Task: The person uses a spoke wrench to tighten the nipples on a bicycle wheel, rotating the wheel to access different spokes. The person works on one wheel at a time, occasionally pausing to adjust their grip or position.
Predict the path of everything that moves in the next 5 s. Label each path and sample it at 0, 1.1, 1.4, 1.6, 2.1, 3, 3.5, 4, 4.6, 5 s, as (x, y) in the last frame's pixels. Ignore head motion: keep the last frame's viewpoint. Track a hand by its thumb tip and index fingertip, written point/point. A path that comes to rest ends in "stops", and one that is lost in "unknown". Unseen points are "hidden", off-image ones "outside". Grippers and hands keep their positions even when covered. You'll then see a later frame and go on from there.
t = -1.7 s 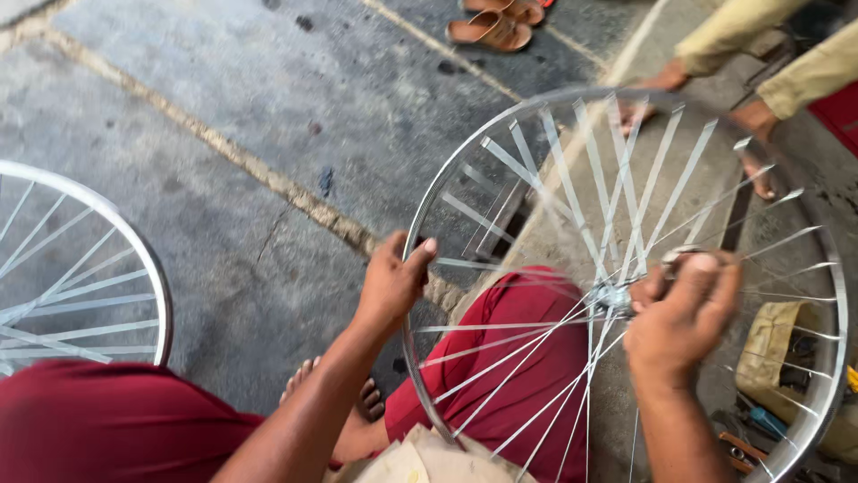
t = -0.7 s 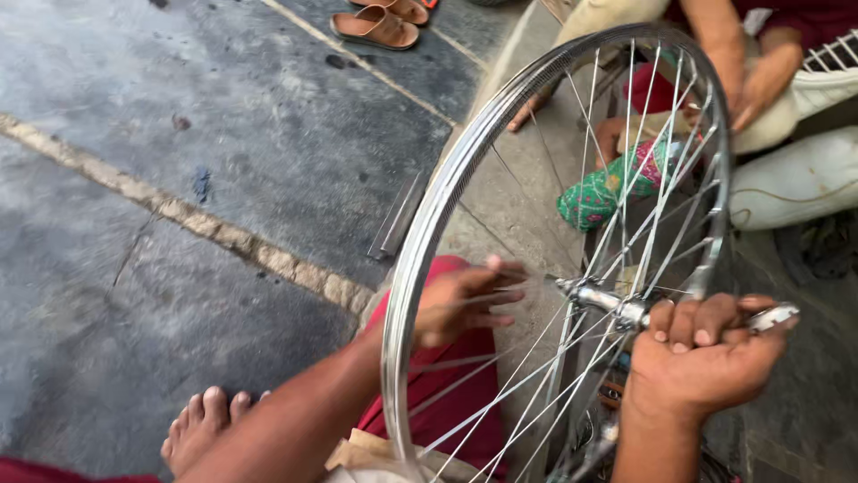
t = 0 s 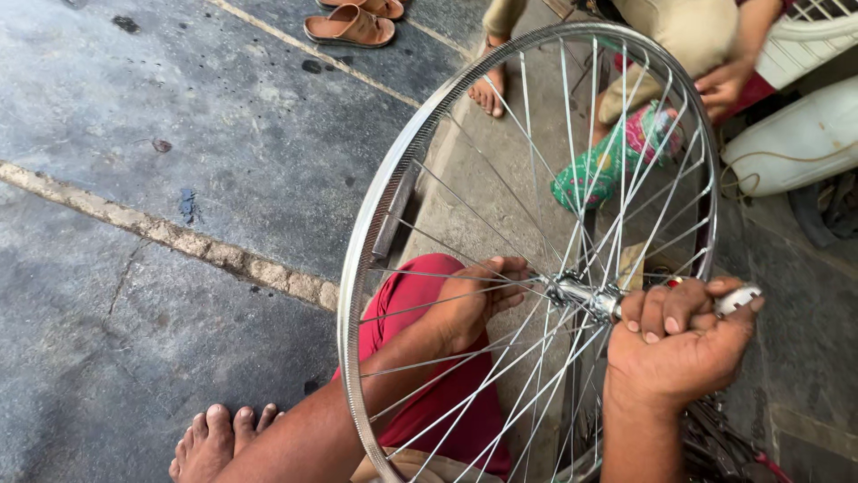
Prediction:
chrome spoked bicycle wheel: (574, 293) (527, 283) (503, 275) (476, 271) (493, 262) (490, 269) (498, 272) stops
round metal spoke wrench: (736, 301) (647, 262) (588, 231) (542, 217) (438, 302) (342, 373) (357, 370) (357, 369) (358, 366) (350, 373)
left hand: (497, 260)/(523, 265) (381, 238)/(408, 244) (321, 229)/(308, 222) (286, 236)/(279, 233) (299, 241)/(290, 228) (287, 247)/(285, 231) (322, 241)/(305, 216) stops
right hand: (763, 302)/(704, 300) (674, 260)/(633, 258) (612, 225)/(580, 242) (565, 212)/(543, 228) (457, 303)/(450, 291) (344, 401)/(344, 372) (359, 392)/(355, 372) (360, 389)/(354, 367) (360, 394)/(356, 367) (365, 379)/(354, 361)

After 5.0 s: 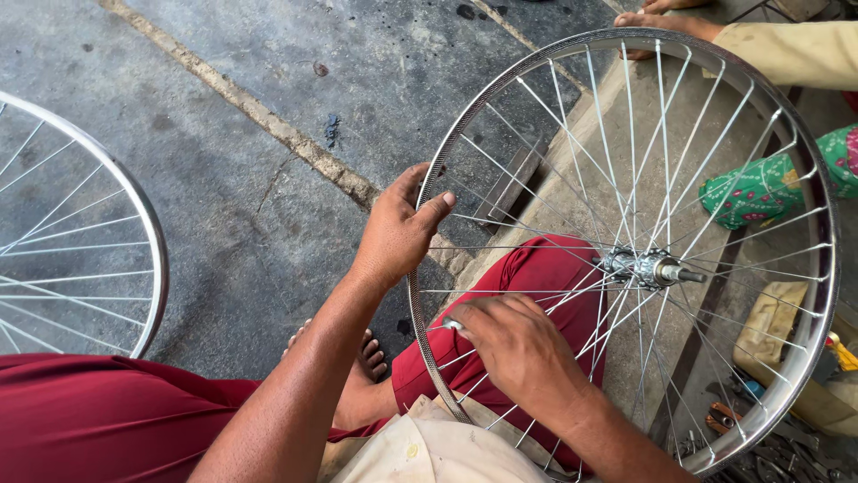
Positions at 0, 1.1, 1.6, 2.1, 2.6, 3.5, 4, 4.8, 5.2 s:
round metal spoke wrench: (453, 325) (408, 332) (413, 332) (416, 330) (413, 330) (433, 361) (437, 357) (443, 350) (445, 345)
left hand: (452, 197)/(439, 170) (426, 203)/(418, 176) (431, 203)/(423, 176) (432, 203)/(423, 177) (431, 203)/(422, 177) (433, 203)/(430, 191) (442, 194)/(437, 188) (455, 194)/(445, 182) (456, 191)/(445, 181)
right hand: (467, 335)/(460, 314) (421, 334)/(420, 318) (423, 336)/(424, 319) (427, 338)/(429, 318) (426, 335)/(428, 318) (443, 371)/(441, 350) (480, 354)/(475, 328) (448, 363)/(447, 334) (455, 356)/(454, 326)

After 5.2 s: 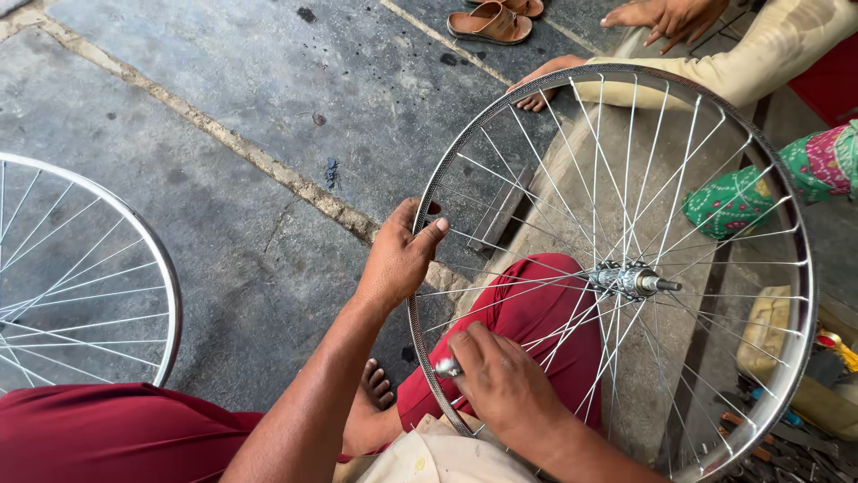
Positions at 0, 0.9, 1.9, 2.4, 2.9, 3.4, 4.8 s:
chrome spoked bicycle wheel: (619, 280) (621, 297) (618, 299) (615, 297) (613, 297) (614, 296) (559, 287)
round metal spoke wrench: (448, 368) (460, 364) (432, 344) (429, 344) (431, 341) hidden hidden
left hand: (448, 220)/(437, 211) (464, 232)/(455, 230) (452, 243)/(442, 241) (450, 242)/(441, 241) (447, 242)/(438, 242) (448, 242)/(438, 240) (424, 230)/(414, 236)
right hand: (458, 378)/(455, 348) (467, 381)/(464, 363) (442, 340)/(439, 321) (442, 347)/(439, 331) (438, 349)/(437, 327) (440, 356)/(440, 332) (415, 300)/(419, 291)

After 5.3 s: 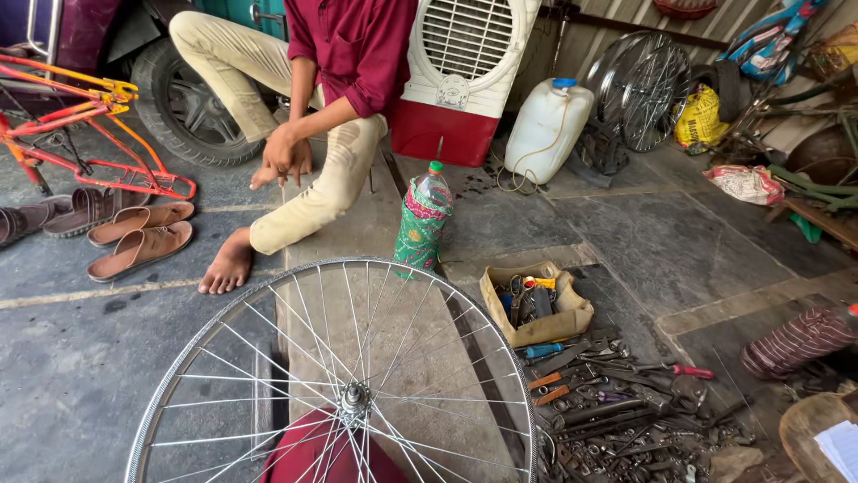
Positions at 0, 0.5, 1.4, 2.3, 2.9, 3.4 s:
chrome spoked bicycle wheel: (369, 403) (367, 402) (392, 382) stops

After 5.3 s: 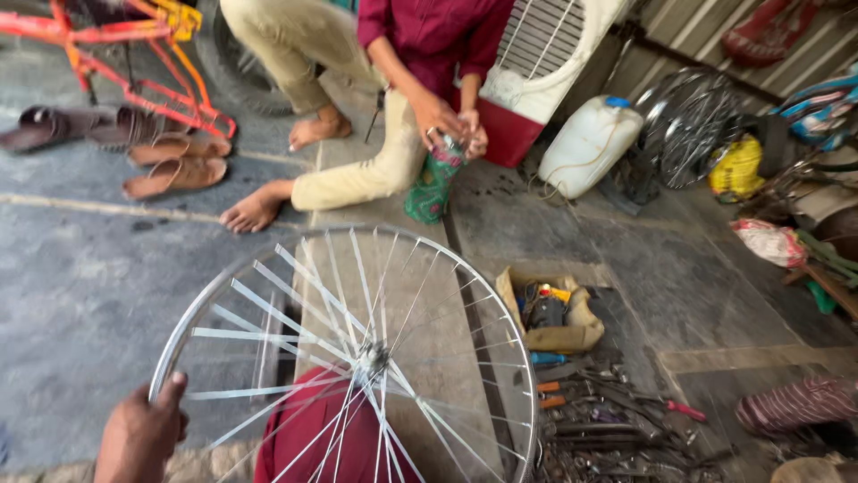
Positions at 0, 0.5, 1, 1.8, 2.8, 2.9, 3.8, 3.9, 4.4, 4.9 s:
chrome spoked bicycle wheel: (367, 364) (376, 352) (354, 349) (373, 353) stops
left hand: (185, 368)/(180, 391) (129, 397)/(124, 400) (135, 394)/(115, 397) (143, 404)/(142, 422) (156, 416)/(157, 432) (150, 413)/(150, 426) (149, 428)/(138, 434) stops

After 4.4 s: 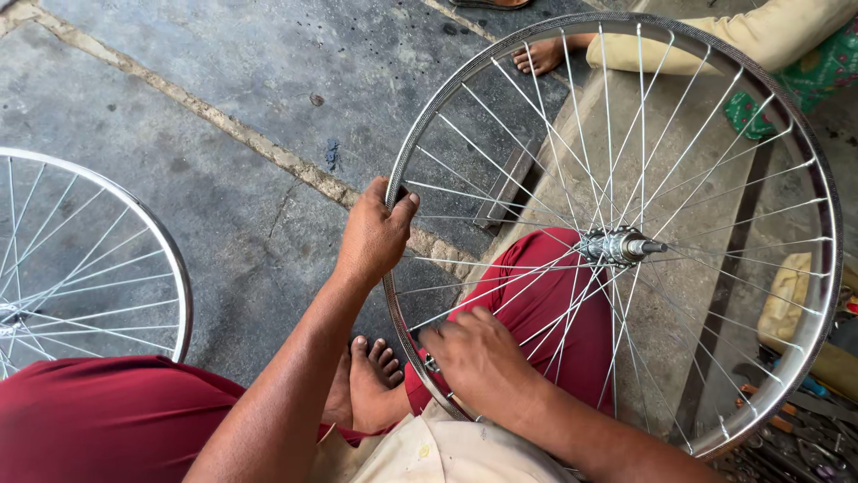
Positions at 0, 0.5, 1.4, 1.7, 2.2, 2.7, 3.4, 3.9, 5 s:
round metal spoke wrench: (432, 362) (434, 363) (471, 329) (485, 315) (443, 340) (442, 343) (452, 326) (440, 349) (430, 349)
left hand: (414, 196)/(404, 201) (414, 198)/(404, 199) (418, 183)/(410, 188) (426, 181)/(418, 188) (433, 179)/(426, 182) (436, 178)/(429, 188) (427, 191)/(422, 190) (419, 198)/(412, 195) (416, 195)/(411, 194)
right hand: (450, 363)/(431, 336) (445, 369)/(436, 342) (464, 375)/(449, 354) (487, 331)/(474, 312) (461, 352)/(449, 332) (459, 366)/(445, 328) (467, 346)/(459, 326) (447, 344)/(447, 337) (445, 365)/(438, 335)

